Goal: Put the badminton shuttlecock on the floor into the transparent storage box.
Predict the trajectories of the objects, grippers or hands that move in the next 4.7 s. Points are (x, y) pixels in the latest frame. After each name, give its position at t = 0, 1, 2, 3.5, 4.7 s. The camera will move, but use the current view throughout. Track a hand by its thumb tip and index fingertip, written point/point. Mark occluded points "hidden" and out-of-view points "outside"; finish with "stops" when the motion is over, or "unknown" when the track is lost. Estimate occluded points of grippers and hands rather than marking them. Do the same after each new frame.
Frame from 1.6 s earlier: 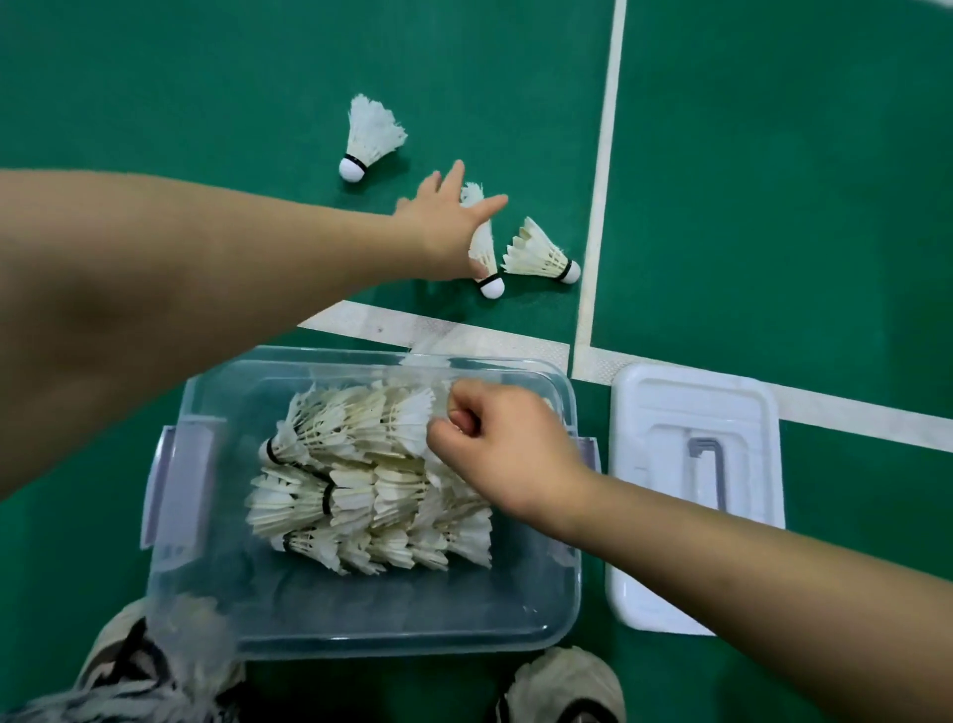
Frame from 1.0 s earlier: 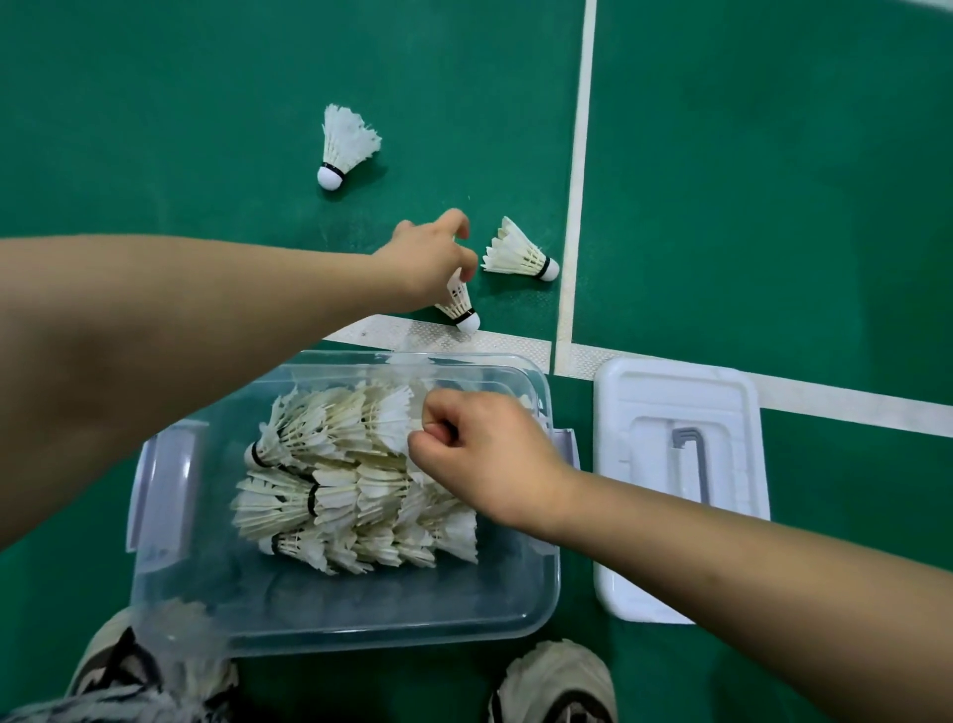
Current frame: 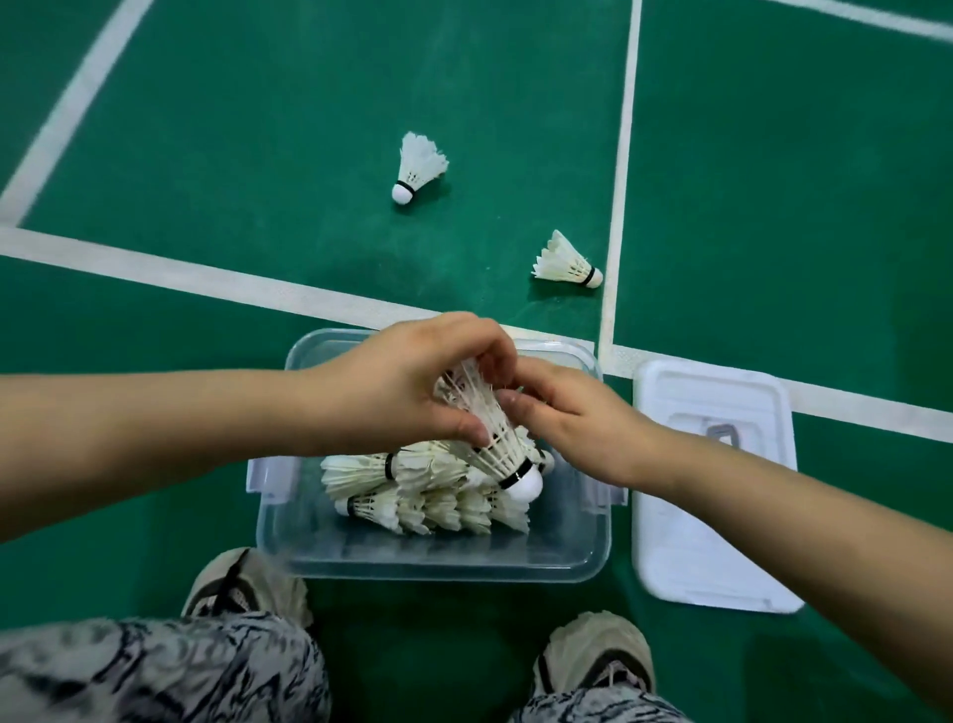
white feather shuttlecock: (503, 455) (414, 371) (404, 412) hidden (369, 516)
white feather shuttlecock: (469, 395) (510, 401) (517, 373) (494, 404) (489, 388)
left hand: (499, 447)/(520, 381) (425, 356)/(445, 323) (423, 403)/(451, 347) (410, 545)/(416, 541) (514, 274)/(520, 260)
right hand: (490, 394)/(470, 393) (539, 364)/(554, 377) (553, 373)/(560, 393) (520, 455)/(501, 433) (537, 299)/(527, 288)

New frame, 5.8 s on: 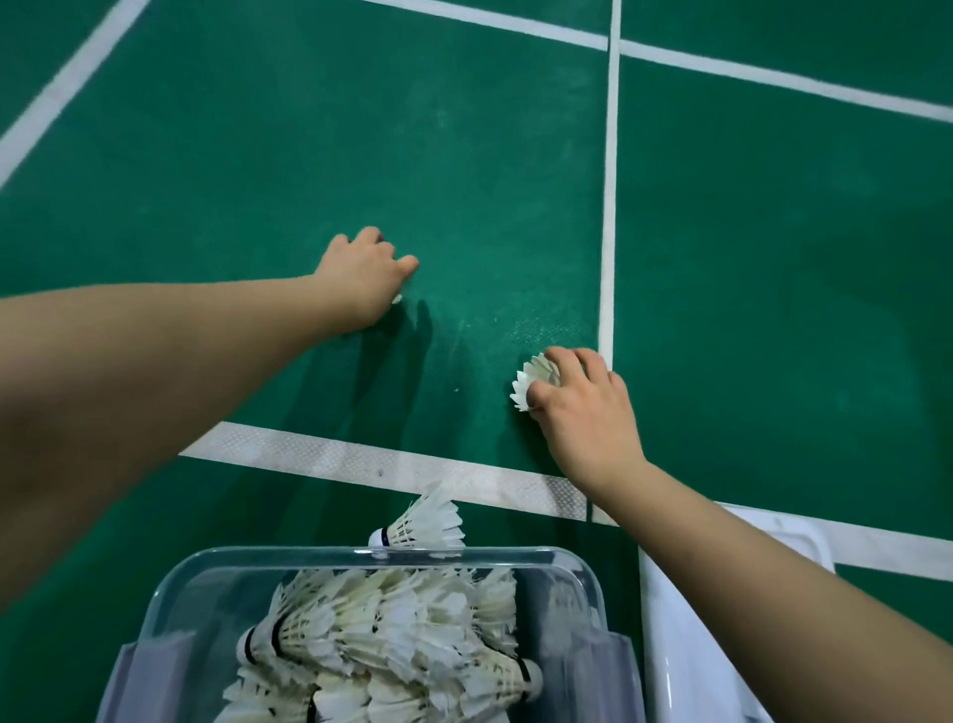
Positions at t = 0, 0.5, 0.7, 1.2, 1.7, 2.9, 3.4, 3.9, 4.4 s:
white feather shuttlecock: (390, 283) (414, 308) (421, 341) (321, 660) outside hidden outside outside outside
white feather shuttlecock: (538, 383) (524, 394) (518, 392) outside outside outside outside stops
left hand: (379, 276)/(401, 259) (389, 316)/(421, 319) (396, 348)/(428, 350) (290, 617)/(365, 599) outside outside outside outside/(403, 661) outside/(401, 632)
right hand: (547, 440)/(547, 427) (527, 415)/(529, 413) (520, 398)/(519, 386) outside outside outside outside outside outside

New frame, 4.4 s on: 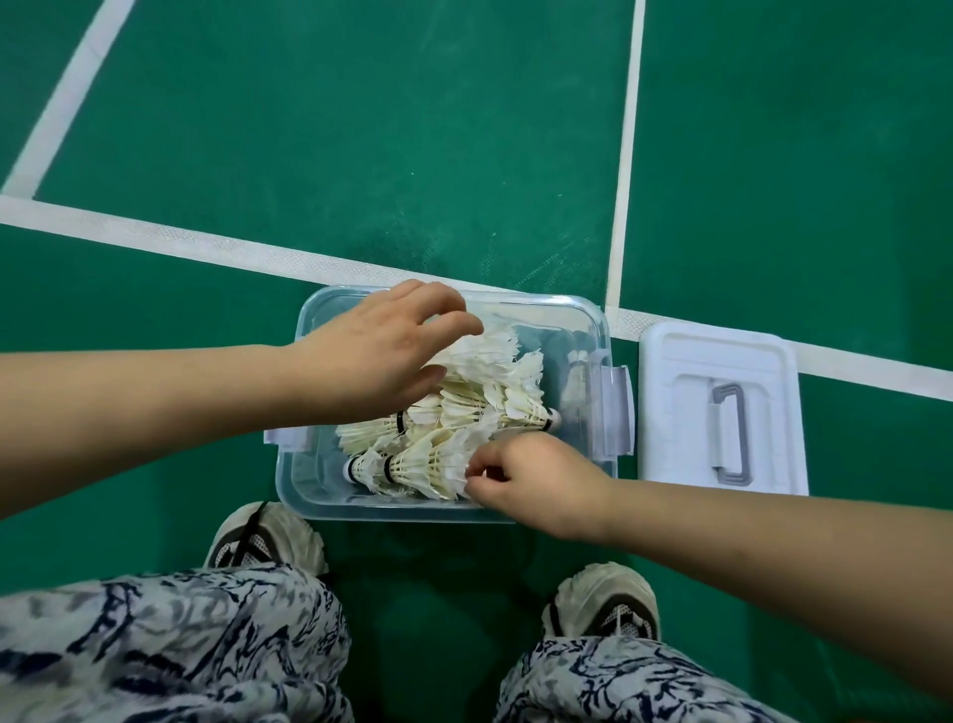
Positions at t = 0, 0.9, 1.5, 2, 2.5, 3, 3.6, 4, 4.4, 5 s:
transparent storage box: (447, 405) (430, 481) (428, 514) (428, 514) (428, 514) (428, 514) (428, 514) (431, 510) (468, 392) (469, 383)
white feather shuttlecock: (465, 459) (475, 438) stops
white feather shuttlecock: (470, 325) (470, 325) (470, 325) (475, 334) (486, 305) (395, 410) (366, 515) (372, 511) (391, 477) (393, 447)
frayed white feather shuttlecock: (578, 385) (578, 385) (578, 385) (577, 379) (594, 292) (498, 356) (479, 433) (489, 437) (507, 409) (502, 376)
left hand: (446, 370)/(470, 325) (458, 359)/(435, 362) (471, 322)/(449, 336) (479, 337)/(476, 317) (513, 272)/(501, 258) (463, 381)/(487, 313) (450, 461)/(455, 414) (455, 459)/(470, 411) (474, 435)/(479, 390) (470, 411)/(474, 372)
right hand: (462, 474)/(466, 483) (519, 364)/(534, 371) (565, 340)/(578, 351) (586, 380)/(566, 359) (612, 277)/(592, 261) (505, 344)/(499, 330) (491, 367)/(490, 362) (482, 408)/(480, 393) (497, 302)/(511, 294) (502, 272)/(511, 250)

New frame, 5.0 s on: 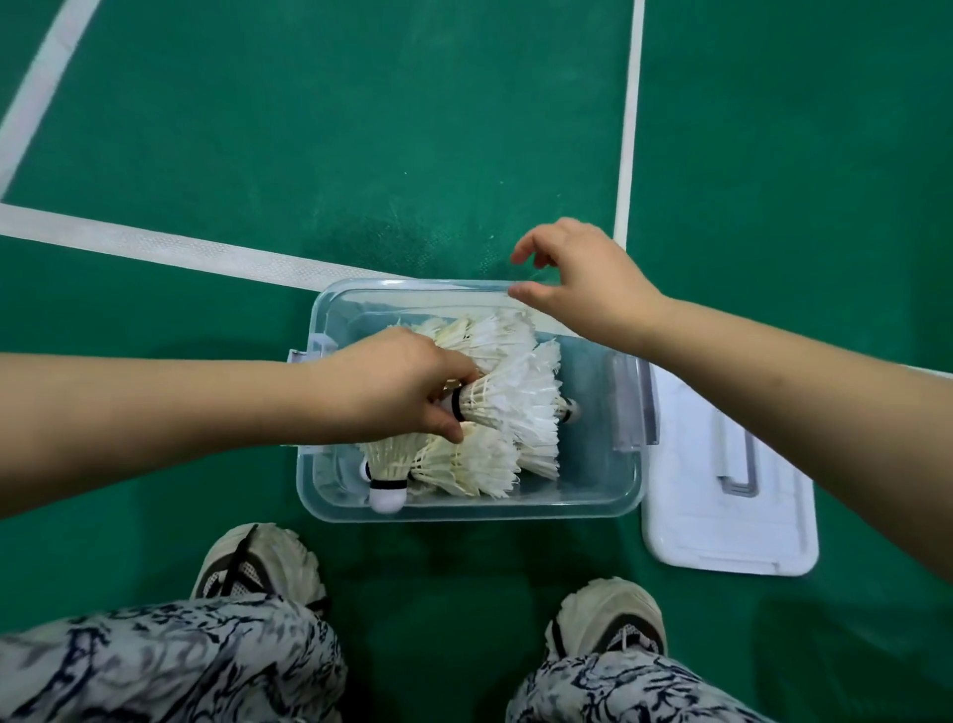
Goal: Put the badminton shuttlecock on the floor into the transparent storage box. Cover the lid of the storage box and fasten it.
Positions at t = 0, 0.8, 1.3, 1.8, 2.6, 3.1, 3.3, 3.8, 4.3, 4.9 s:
white feather shuttlecock: (390, 471) (405, 464) (410, 445) (425, 450) (565, 402) (542, 444) (536, 447) (509, 462) stops
frayed white feather shuttlecock: (506, 398) (522, 403) (510, 456) (505, 455) (499, 463) stops
left hand: (472, 432)/(475, 389) (490, 417)/(504, 359) (490, 390)/(500, 340) (496, 399)/(513, 352) (514, 405)/(546, 327) (483, 418)/(511, 317) (487, 461)/(519, 337) (535, 429)/(558, 312) (678, 432)/(717, 357) (686, 445)/(719, 386)
right hand: (503, 283)/(512, 257) (545, 390)/(567, 419) (511, 450)/(525, 478) (511, 450)/(537, 467) (574, 380)/(596, 398) (548, 425)/(562, 438) (547, 428)/(564, 437) (577, 395)/(595, 414) (741, 418)/(739, 427) (769, 449)/(737, 434)

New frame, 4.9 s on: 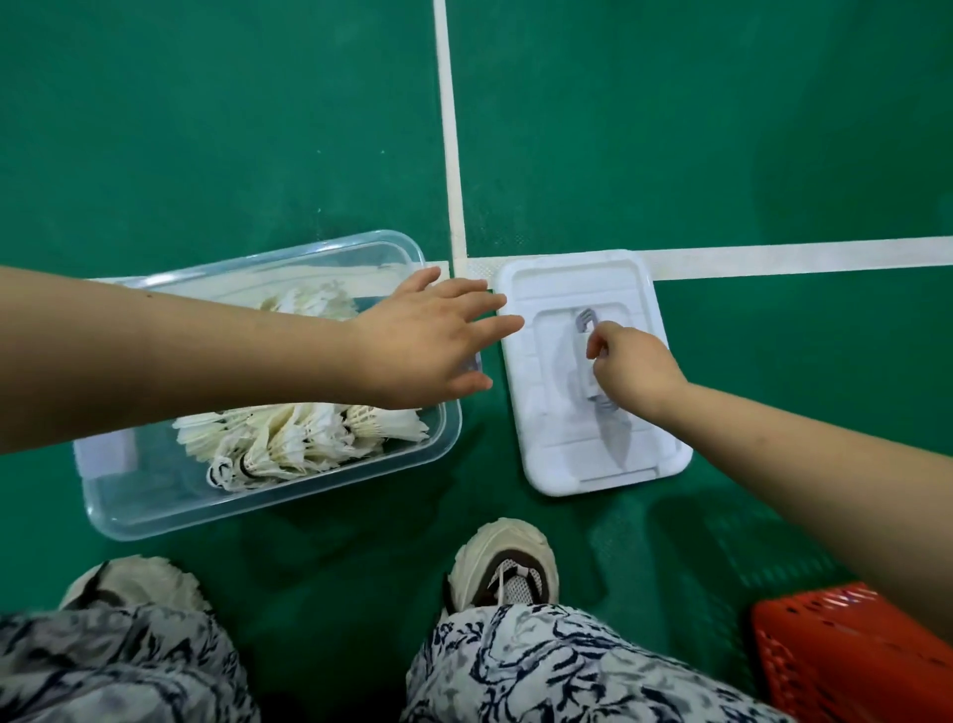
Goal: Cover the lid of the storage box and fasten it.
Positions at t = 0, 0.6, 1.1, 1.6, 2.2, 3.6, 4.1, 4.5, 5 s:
white box lid with gray handle: (593, 373) (579, 331) (343, 342) (231, 369) (228, 375) (233, 383) (268, 379) stops
left hand: (498, 375)/(527, 309) (437, 368)/(464, 298) (282, 428)/(279, 401) (206, 501)/(219, 471) (222, 508)/(233, 489) (211, 484)/(224, 465) (126, 359)/(92, 341) (123, 352)/(145, 391) (119, 348)/(121, 370)
right hand: (618, 359)/(590, 352) (622, 260)/(593, 259) (373, 289)/(363, 304) (246, 337)/(250, 351) (236, 350)/(250, 368) (248, 343)/(254, 352) (358, 294)/(420, 209) (388, 292)/(425, 317) (404, 285)/(419, 308)

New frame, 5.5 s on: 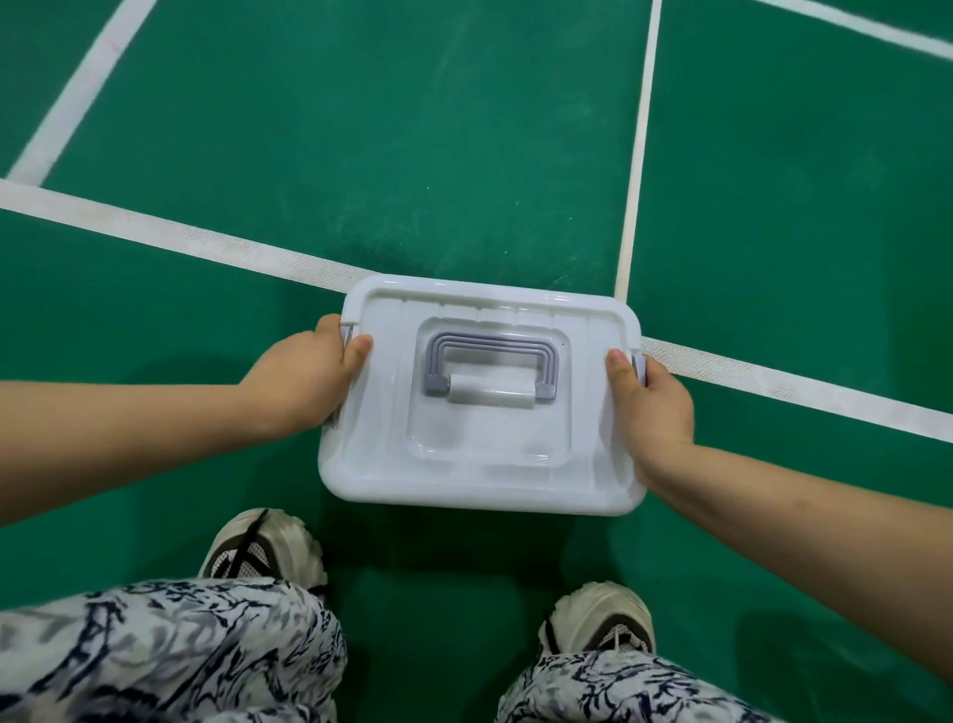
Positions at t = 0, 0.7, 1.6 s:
white box lid with gray handle: (484, 394) (484, 383) (499, 369)
left hand: (364, 328)/(340, 332) (407, 340)/(404, 263) (466, 320)/(463, 254)
right hand: (620, 349)/(605, 367) (610, 335)/(625, 293) (559, 302)/(552, 295)

